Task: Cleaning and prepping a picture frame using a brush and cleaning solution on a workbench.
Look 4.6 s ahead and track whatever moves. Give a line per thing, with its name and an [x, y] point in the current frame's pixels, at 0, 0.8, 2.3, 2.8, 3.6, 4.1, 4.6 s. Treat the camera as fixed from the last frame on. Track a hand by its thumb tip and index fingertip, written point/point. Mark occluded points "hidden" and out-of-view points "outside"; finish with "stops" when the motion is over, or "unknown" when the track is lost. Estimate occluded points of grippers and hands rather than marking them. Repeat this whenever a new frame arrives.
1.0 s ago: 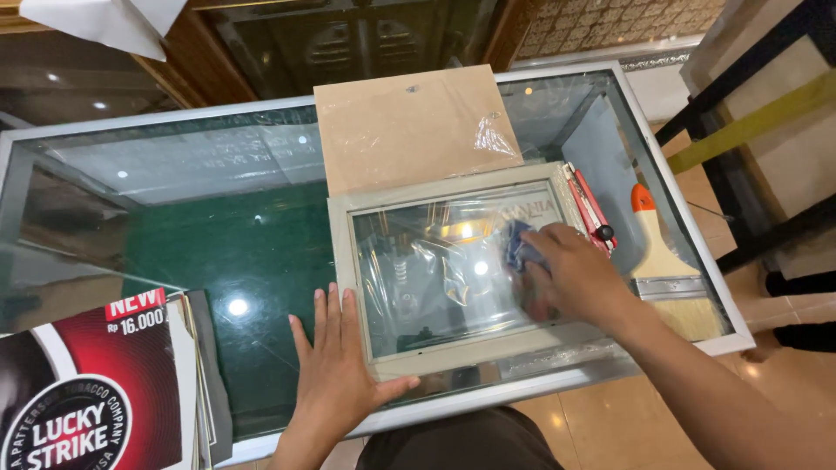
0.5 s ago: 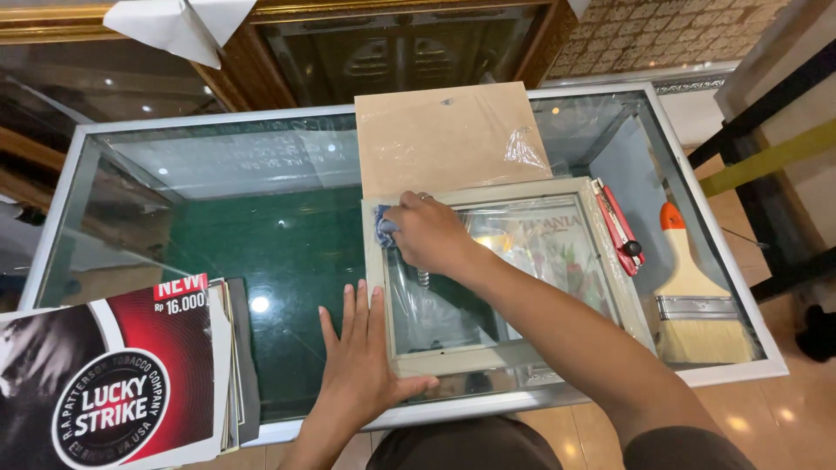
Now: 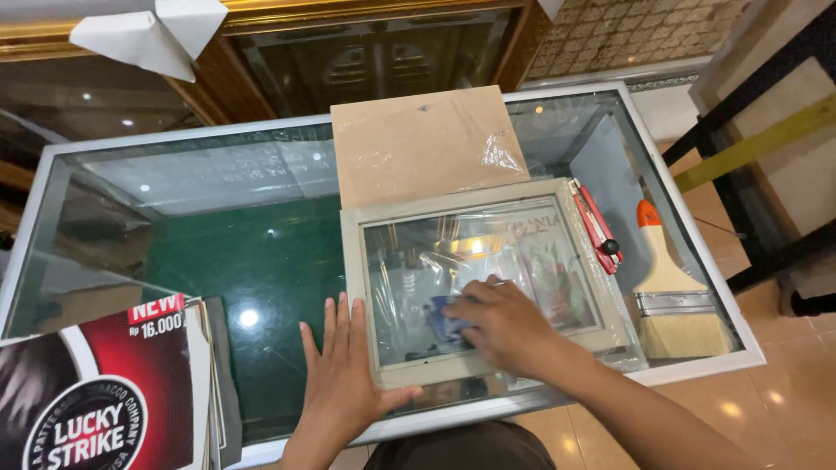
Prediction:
blue cleaning cloth: [445, 320] [479, 296] [532, 211] [384, 261] [427, 276] [521, 208] [519, 302]
right hand: [466, 332]/[451, 315] [480, 304]/[480, 288] [529, 220]/[541, 207] [391, 278]/[388, 267] [427, 282]/[436, 277] [523, 217]/[526, 210] [532, 319]/[521, 300]

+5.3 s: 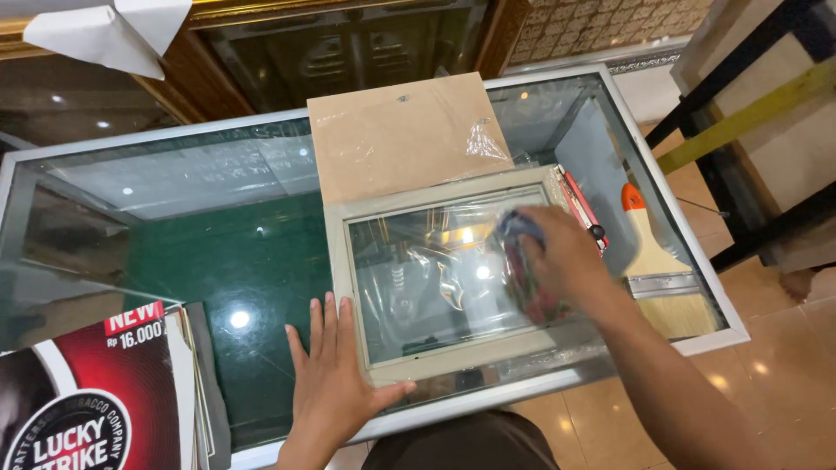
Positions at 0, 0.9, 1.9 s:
blue cleaning cloth: [517, 232] [573, 125] [573, 125]
left hand: [414, 383]/[345, 299] [380, 209]/[335, 171] [391, 180]/[369, 155]
right hand: [529, 233]/[526, 207] [491, 157]/[511, 137] [502, 156]/[506, 137]

